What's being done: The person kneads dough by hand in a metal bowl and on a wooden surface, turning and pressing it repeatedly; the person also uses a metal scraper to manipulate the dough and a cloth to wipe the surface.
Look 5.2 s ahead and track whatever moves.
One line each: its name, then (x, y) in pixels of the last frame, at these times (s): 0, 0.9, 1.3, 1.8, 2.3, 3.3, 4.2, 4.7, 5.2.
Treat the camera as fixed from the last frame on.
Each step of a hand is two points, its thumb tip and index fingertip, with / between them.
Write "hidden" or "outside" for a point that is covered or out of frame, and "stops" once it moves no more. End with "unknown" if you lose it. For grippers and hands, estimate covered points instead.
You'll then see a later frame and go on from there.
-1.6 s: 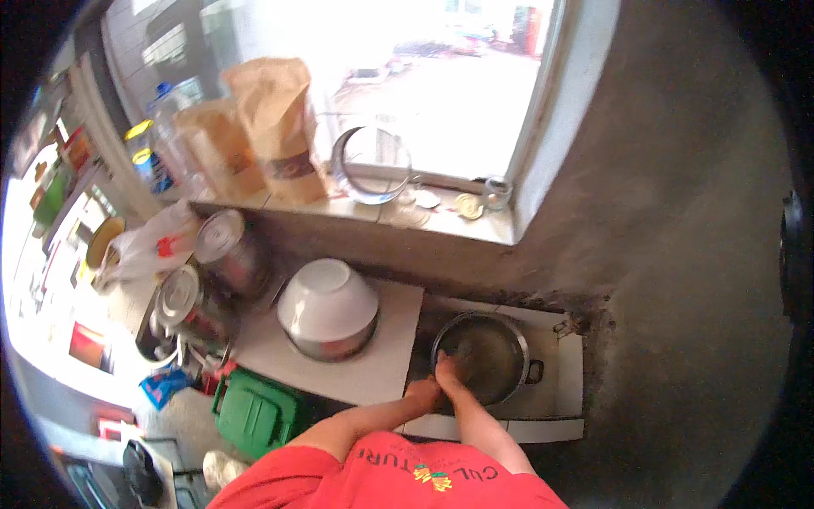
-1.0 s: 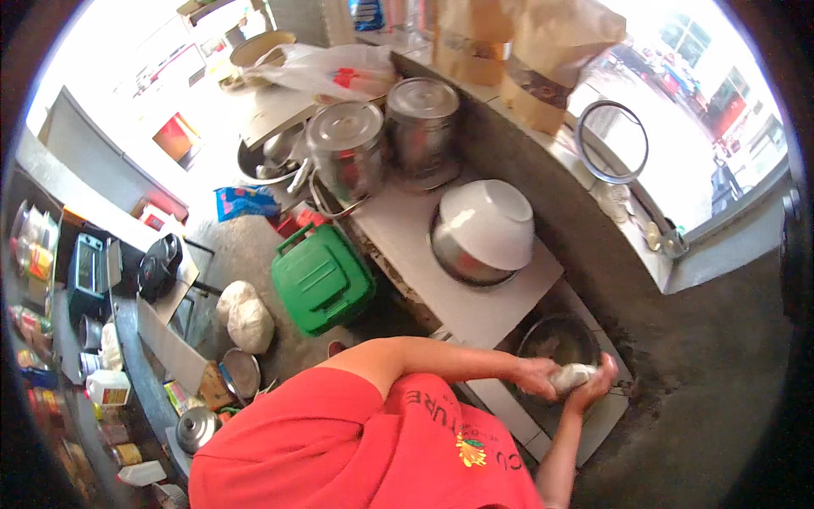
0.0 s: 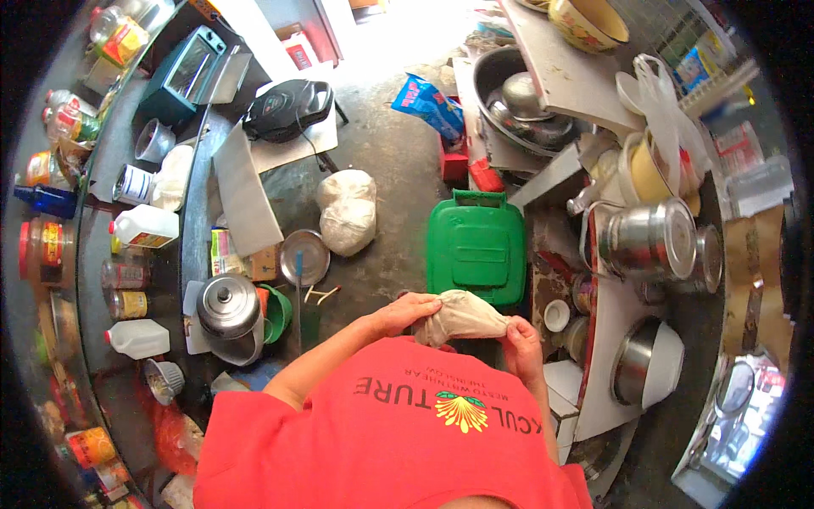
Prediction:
off-white cloth: (463, 317) (339, 113) (355, 22) outside outside outside outside outside outside
left hand: (442, 304)/(453, 308) (366, 121)/(370, 119) (354, 27)/(372, 28) outside outside outside outside outside outside
right hand: (508, 324)/(500, 321) (368, 131)/(370, 137) (386, 25)/(368, 35) outside outside outside outside outside outside

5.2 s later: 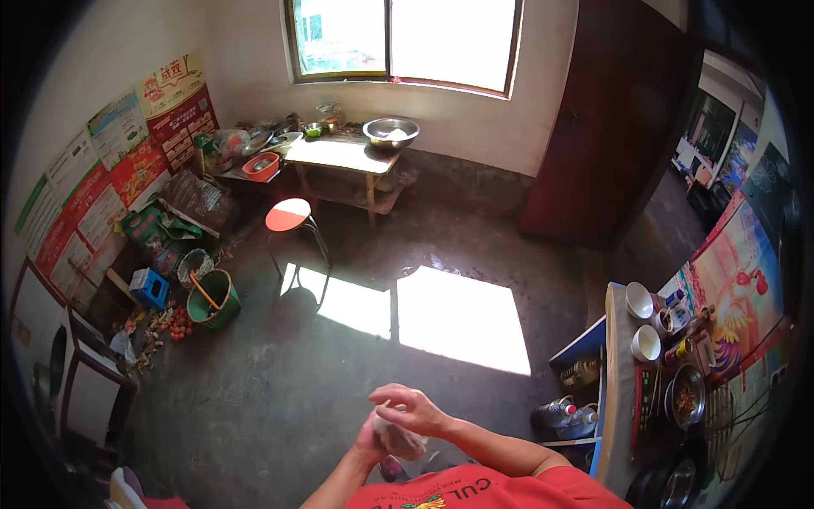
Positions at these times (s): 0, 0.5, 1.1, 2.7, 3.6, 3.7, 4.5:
off-white cloth: (398, 435) (378, 288) (384, 223) (332, 143) (304, 140) stops
left hand: (382, 405)/(405, 402) (355, 275)/(375, 271) (379, 211)/(381, 211) (329, 130)/(330, 135) (320, 137)/(316, 141) (325, 137)/(322, 142) (358, 142)/(357, 142)
right hand: (382, 407)/(369, 396) (411, 276)/(389, 293) (384, 224)/(379, 231) (404, 137)/(411, 138) (404, 140)/(412, 142) (403, 138)/(411, 140) (384, 143)/(388, 139)

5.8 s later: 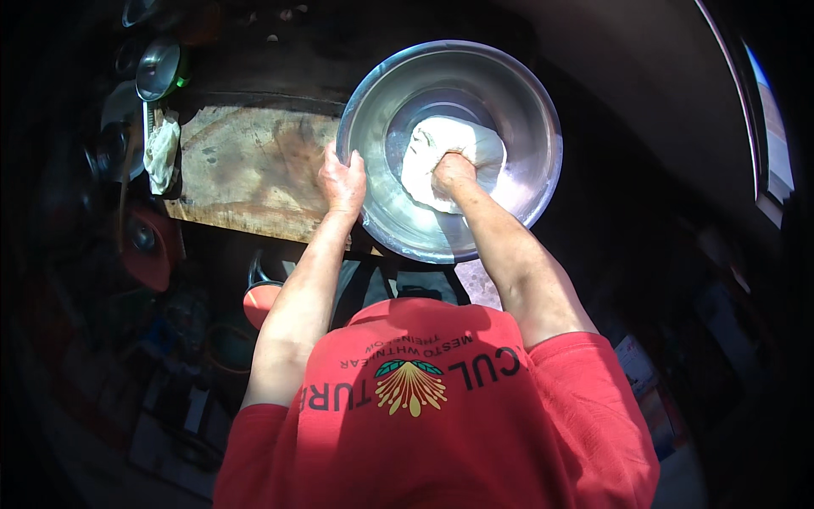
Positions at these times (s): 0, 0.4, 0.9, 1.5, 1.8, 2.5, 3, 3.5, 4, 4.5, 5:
large steel mixing bowl: (449, 151) (452, 148) (448, 152) (450, 151) (449, 151) (439, 159) (443, 155) (439, 157) (440, 157) (437, 158) (432, 134)
lump of white dough: (453, 159) (451, 167) (442, 156) (457, 173) (452, 162) (444, 167) (431, 179) (434, 178) (425, 180) (434, 176) (461, 204)
left hand: (356, 152)/(341, 139) (362, 149)/(346, 137) (363, 158)/(346, 144) (359, 149)/(345, 141) (358, 150)/(346, 142) (341, 165)/(325, 160) (351, 154)/(333, 152) (357, 158)/(341, 155) (357, 153)/(340, 151) (343, 159)/(325, 157) (339, 132)/(314, 134)
right hand: (442, 181)/(444, 175) (422, 149)/(430, 128) (401, 106)/(415, 105) (452, 203)/(447, 200) (438, 184)/(437, 182) (451, 115)/(471, 113) (452, 174)/(466, 164) (421, 193)/(423, 190) (426, 216)/(427, 213) (433, 207)/(431, 205) (472, 291)/(469, 287)

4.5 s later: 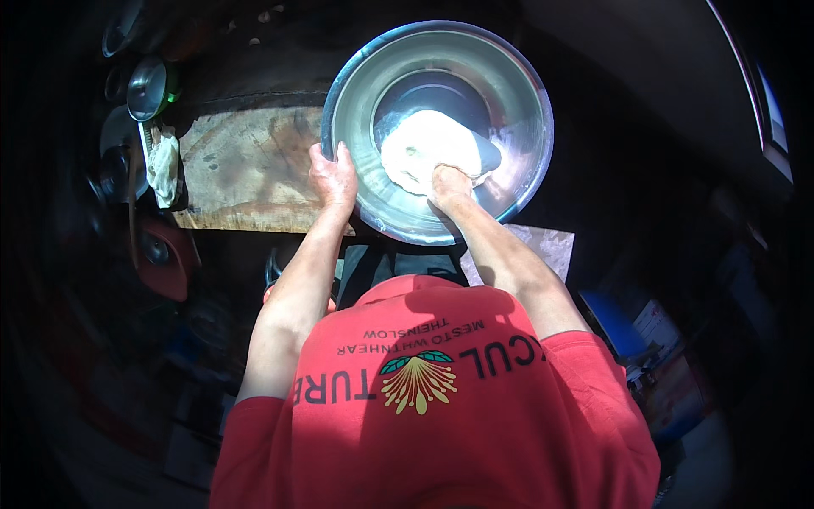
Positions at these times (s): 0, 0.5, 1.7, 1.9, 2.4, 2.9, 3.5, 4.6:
left hand: (343, 144)/(325, 145) (336, 119)/(312, 125) (533, 334)/(528, 323) (534, 360)/(531, 350) (509, 398)/(509, 392) (507, 398)/(506, 395) (486, 434)/(486, 430) (427, 450)/(433, 450)
right hand: (439, 183)/(438, 181) (486, 261)/(483, 258) (421, 371)/(418, 369) (414, 372)/(410, 371) (401, 366)/(400, 365) (421, 412)/(422, 413) (412, 411)/(413, 409) (454, 429)/(459, 426)

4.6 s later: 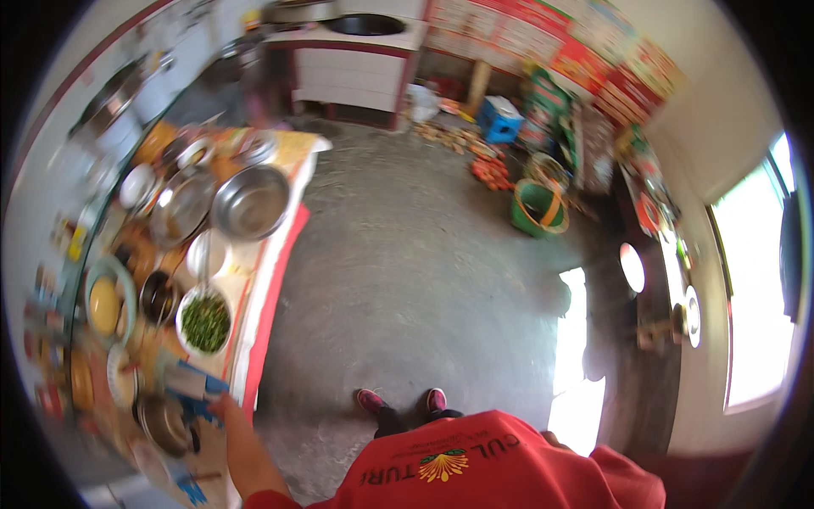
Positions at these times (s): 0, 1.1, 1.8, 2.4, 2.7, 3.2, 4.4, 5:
steel cleaver: (191, 380) (610, 294) (672, 335) (693, 351) (691, 340) (700, 314) (691, 315) (687, 315)
left hand: (223, 387)/(212, 403) (589, 346)/(583, 346) (591, 304)/(582, 300) (622, 296)/(616, 295) (654, 284)/(651, 284) (691, 299)/(689, 297) (685, 311)/(685, 303) (683, 310)/(684, 301)
right hand: (522, 427)/(521, 435) (599, 339)/(584, 335) (575, 457)/(572, 458) (679, 364)/(678, 366) (684, 355)/(683, 357) (698, 331)/(698, 331) (689, 324)/(688, 325) (685, 322)/(684, 324)

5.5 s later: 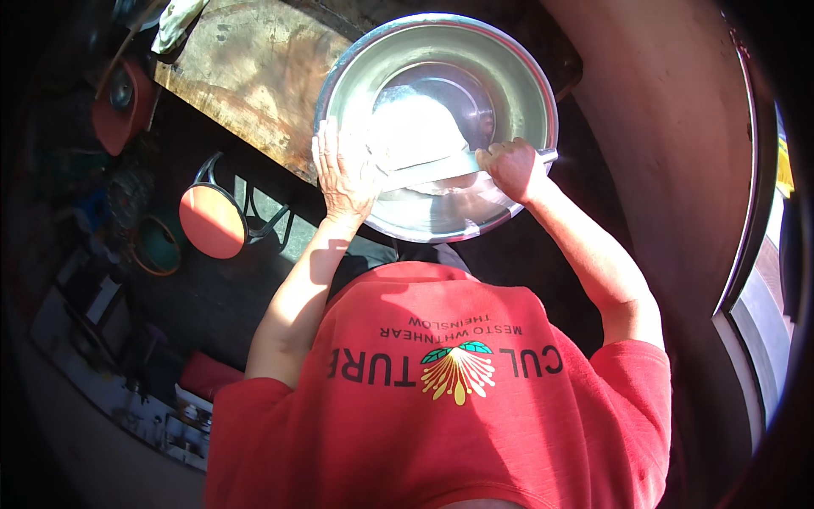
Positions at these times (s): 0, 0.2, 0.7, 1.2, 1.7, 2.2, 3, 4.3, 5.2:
large steel mixing bowl: (436, 127) (437, 127) (441, 125) (437, 121) (435, 124) (438, 124) (469, 122) stops
lump of white dough: (417, 143) (417, 143) (417, 143) (417, 143) (412, 156) (427, 146) (429, 168) (426, 166) (429, 146)
steel cleaver: (435, 169) (478, 149) (542, 48) (533, 30) stops
left hand: (374, 153)/(343, 121) (343, 137)/(306, 113) (328, 134)/(307, 117) (330, 132)/(309, 116) (336, 130)/(314, 113) (354, 129)/(331, 95) (417, 152)/(433, 142) (404, 151)/(415, 141) (422, 158)/(448, 122)
right hand: (494, 161)/(491, 158) (542, 163)/(540, 145) (564, 95)/(562, 74) (528, 79)/(534, 60) (389, 170)/(393, 149) (470, 152)/(486, 129) (451, 187)/(459, 164) (455, 188)/(458, 186) (434, 154)/(436, 146)

